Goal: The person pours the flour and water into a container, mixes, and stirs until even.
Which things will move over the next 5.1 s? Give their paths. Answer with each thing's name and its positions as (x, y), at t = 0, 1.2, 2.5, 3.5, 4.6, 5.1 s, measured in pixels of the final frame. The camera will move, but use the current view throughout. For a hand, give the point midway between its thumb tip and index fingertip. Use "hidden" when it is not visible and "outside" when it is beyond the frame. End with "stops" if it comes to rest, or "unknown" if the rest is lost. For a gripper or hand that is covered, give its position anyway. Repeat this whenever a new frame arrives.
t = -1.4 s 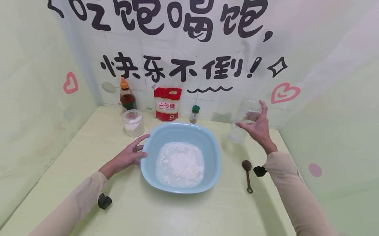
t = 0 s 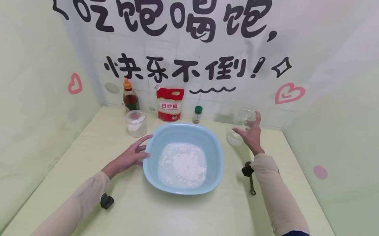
dark brown spoon: (250, 180) (250, 180) (251, 176) (251, 176) (251, 173) (250, 170)
right hand: (246, 120) (257, 127) (253, 182) (251, 182) (255, 182) (256, 180)

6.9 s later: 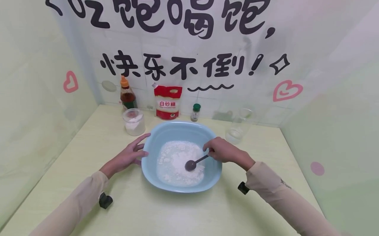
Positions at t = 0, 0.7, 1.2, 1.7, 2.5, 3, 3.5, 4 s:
dark brown spoon: (199, 161) (197, 160) (192, 156) (205, 148) (192, 159) (187, 147) (203, 156) (187, 155)
right hand: (208, 155) (207, 159) (202, 154) (214, 148) (201, 155) (198, 149) (211, 153) (200, 151)

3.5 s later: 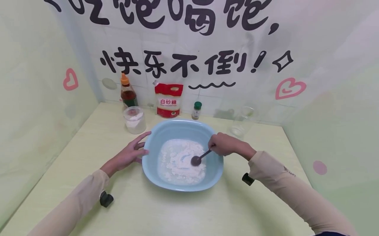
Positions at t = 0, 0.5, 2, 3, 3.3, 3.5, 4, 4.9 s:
dark brown spoon: (204, 155) (188, 154) (192, 153) (190, 161) (190, 157) (189, 154) (201, 142) (185, 160)
right hand: (213, 152) (201, 150) (204, 149) (202, 156) (202, 151) (198, 147) (210, 139) (193, 154)

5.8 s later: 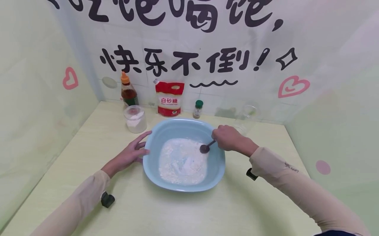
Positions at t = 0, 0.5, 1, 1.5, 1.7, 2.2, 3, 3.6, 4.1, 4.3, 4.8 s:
dark brown spoon: (211, 144) (201, 158) (178, 155) (200, 138) (208, 142) (195, 164) (200, 144) (186, 163) (199, 145) (200, 154) (181, 155)
right hand: (219, 142) (210, 151) (187, 151) (205, 136) (216, 139) (203, 156) (210, 142) (198, 155) (207, 143) (209, 149) (191, 151)

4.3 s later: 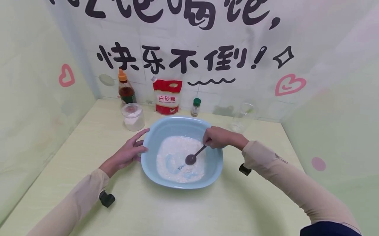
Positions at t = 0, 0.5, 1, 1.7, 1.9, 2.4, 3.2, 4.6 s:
dark brown spoon: (198, 152) (179, 152) (205, 146) (192, 149) (202, 145) (199, 154) (179, 144) (171, 147)
right hand: (207, 147) (189, 149) (214, 142) (201, 144) (213, 140) (208, 147) (190, 143) (182, 144)

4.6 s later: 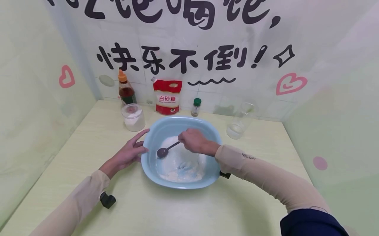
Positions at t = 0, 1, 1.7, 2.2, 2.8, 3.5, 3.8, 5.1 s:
dark brown spoon: (171, 147) (180, 162) (195, 137) (187, 166) (174, 152) (189, 160) (180, 156) (187, 140)
right hand: (182, 144) (188, 156) (205, 138) (197, 159) (185, 150) (200, 154) (192, 152) (197, 141)

